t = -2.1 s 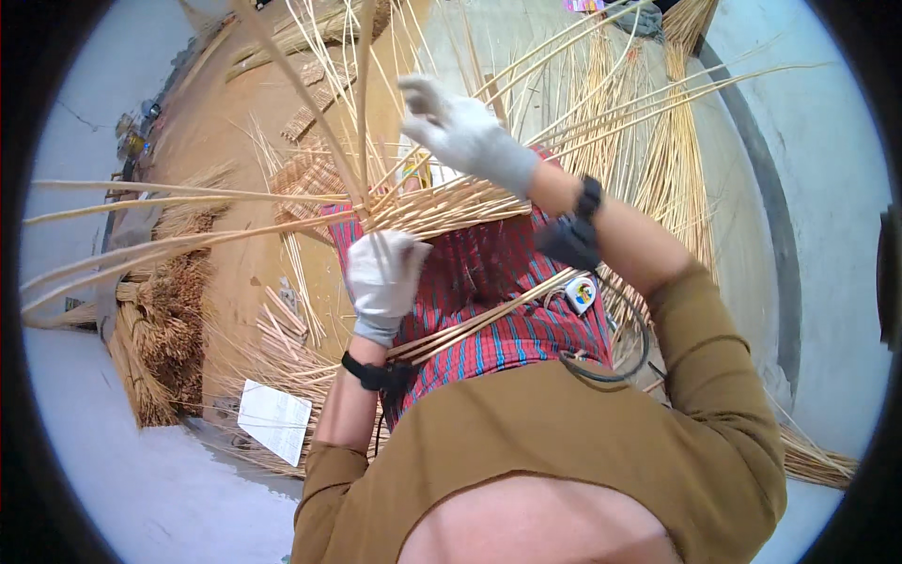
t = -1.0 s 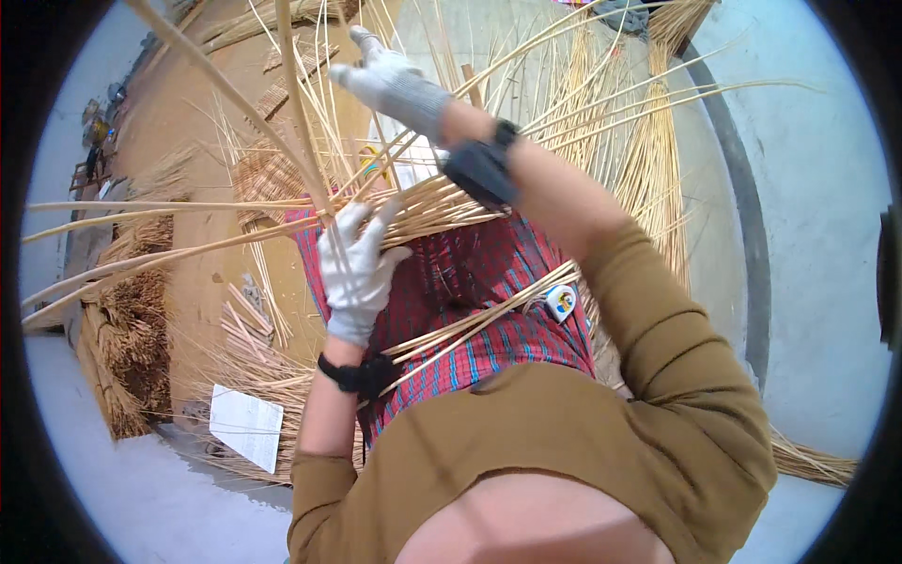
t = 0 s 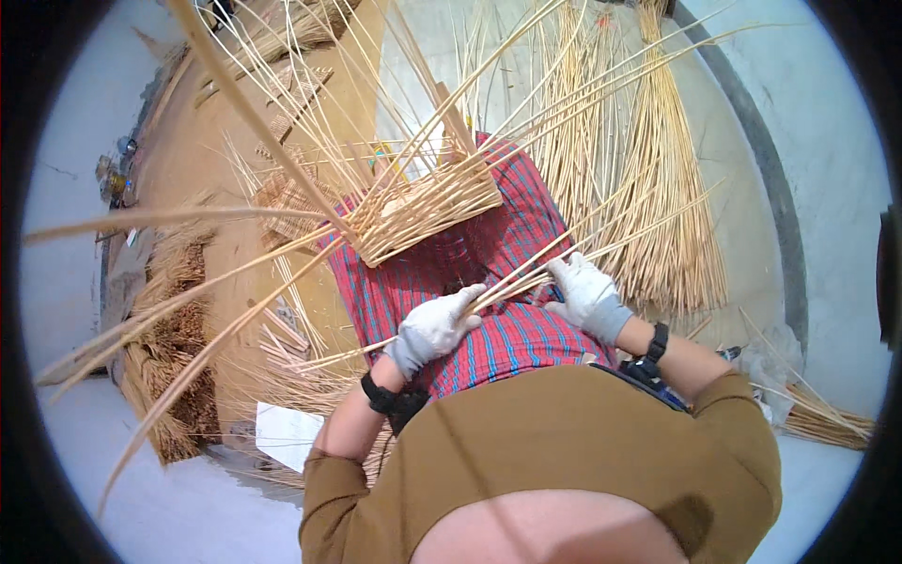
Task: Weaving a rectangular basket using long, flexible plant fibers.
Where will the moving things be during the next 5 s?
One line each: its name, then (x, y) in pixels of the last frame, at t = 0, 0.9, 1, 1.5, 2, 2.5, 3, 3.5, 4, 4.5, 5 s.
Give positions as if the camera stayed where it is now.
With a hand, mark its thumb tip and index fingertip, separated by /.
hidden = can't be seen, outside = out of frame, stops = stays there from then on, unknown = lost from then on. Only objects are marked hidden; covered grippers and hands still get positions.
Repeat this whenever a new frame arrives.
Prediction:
partly woven rectangular wicker basket: (420, 204) (405, 196) (407, 197) (424, 208) (424, 208) (411, 196) (403, 195) (425, 201) stops
blue and white tape measure: (571, 285) (571, 285) (571, 285) (571, 285) (571, 285) (571, 285) (571, 285) (536, 291) (535, 216) (446, 254) (492, 177)
small bunch of loose willow rods: (507, 288) (496, 274) (496, 274) (476, 295) (496, 275) (472, 293) stops
left hand: (483, 324)/(482, 287) (460, 215)/(439, 167) (460, 214)/(440, 170) (460, 278)/(456, 260) (444, 304)/(443, 295) (372, 252)/(345, 229) (359, 255)/(330, 241) (370, 262)/(347, 251) (462, 283)/(463, 260) (440, 268)/(434, 247) (358, 268)/(359, 261)
right hand: (550, 304)/(559, 272) (466, 190)/(445, 154) (467, 191)/(451, 160) (494, 311)/(474, 287) (526, 322)/(518, 304) (481, 194)/(487, 172) (469, 193)/(479, 171) (539, 296)/(530, 284) (513, 245)/(500, 235) (440, 228)/(426, 233) (462, 186)/(465, 176)

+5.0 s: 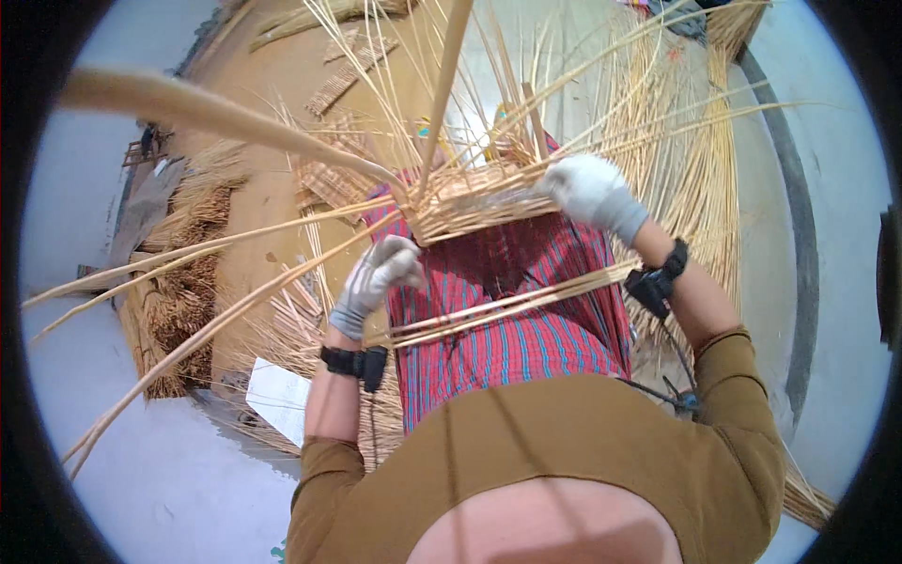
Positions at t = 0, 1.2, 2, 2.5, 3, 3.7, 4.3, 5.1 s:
blue and white tape measure: (561, 189) (533, 91) (556, 79) (567, 202) (560, 322) stops
left hand: (402, 249)/(404, 241) (366, 140)/(374, 130) (360, 144)/(369, 128) (389, 224)/(395, 223) (462, 227)/(425, 194) (459, 198)/(456, 202) (454, 201)/(453, 204) (456, 187)/(453, 195)
right hand: (531, 191)/(534, 181) (525, 98)/(515, 88) (538, 81)/(550, 83) (538, 212)/(546, 185) (528, 152)/(520, 169) (465, 113)/(465, 110) (465, 216)/(465, 229) (563, 147)/(550, 143)

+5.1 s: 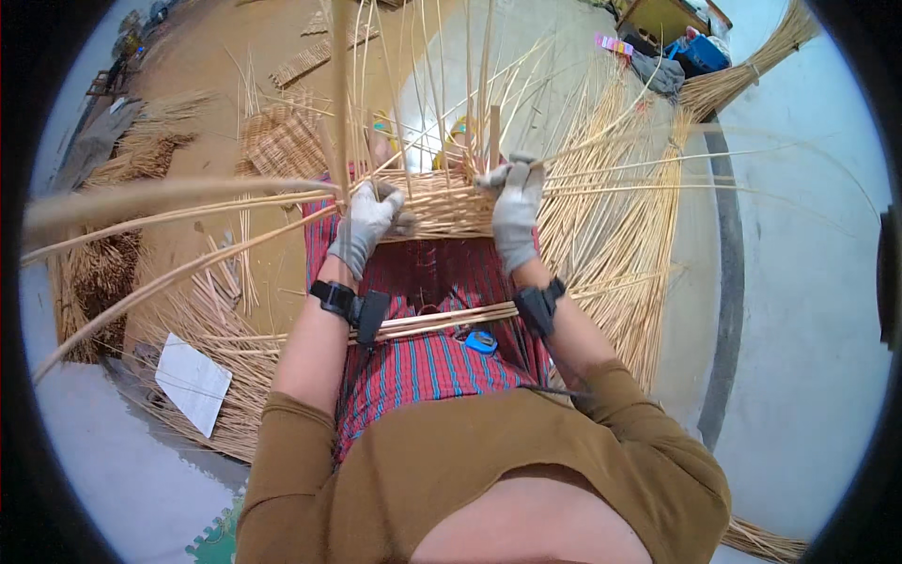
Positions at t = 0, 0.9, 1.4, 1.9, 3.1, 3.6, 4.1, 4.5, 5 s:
partly woven rectangular wicker basket: (437, 204) (415, 205) (413, 212) (410, 212) (453, 219) (437, 181) (388, 174) (395, 175) (385, 187)
left hand: (403, 187)/(398, 194) (463, 181)/(450, 173) (486, 243)/(484, 168) (487, 244)/(485, 166) (501, 153)/(487, 105) (337, 172)/(334, 161) (328, 162)/(338, 155) (330, 160)/(338, 156) (335, 165)/(342, 159)
right hand: (522, 168)/(509, 162) (533, 147)/(545, 139) (553, 199)/(554, 192) (578, 190)/(593, 185) (484, 169)/(488, 164) (297, 173)/(288, 143) (280, 93)/(297, 96) (294, 68)/(305, 86) (278, 93)/(287, 91)

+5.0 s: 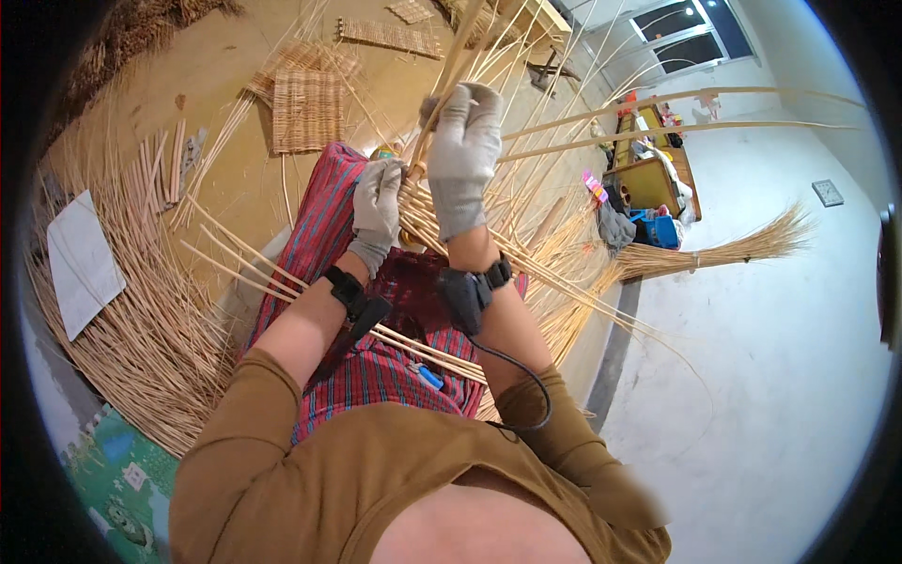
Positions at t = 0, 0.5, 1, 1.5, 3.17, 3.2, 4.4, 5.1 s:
partly woven rectangular wicker basket: (430, 223) (459, 252) (452, 232) (445, 247) (455, 261) (456, 260) (457, 259) (447, 256)
single long willow rod: hidden (443, 114) (540, 313) (369, 335) stops
left hand: (395, 169)/(402, 168) (398, 175)/(398, 181) (407, 198)/(425, 185) (412, 224)/(411, 195) (455, 245)/(446, 238) (461, 244)/(451, 241) (386, 234)/(377, 220) (430, 228)/(417, 213)
right hand: (460, 92)/(454, 92) (434, 153)/(399, 193) (484, 253)/(447, 260) (508, 247)/(495, 245) (511, 261)/(517, 261) (513, 258)/(520, 256) (310, 219)/(316, 192) (510, 253)/(510, 252)

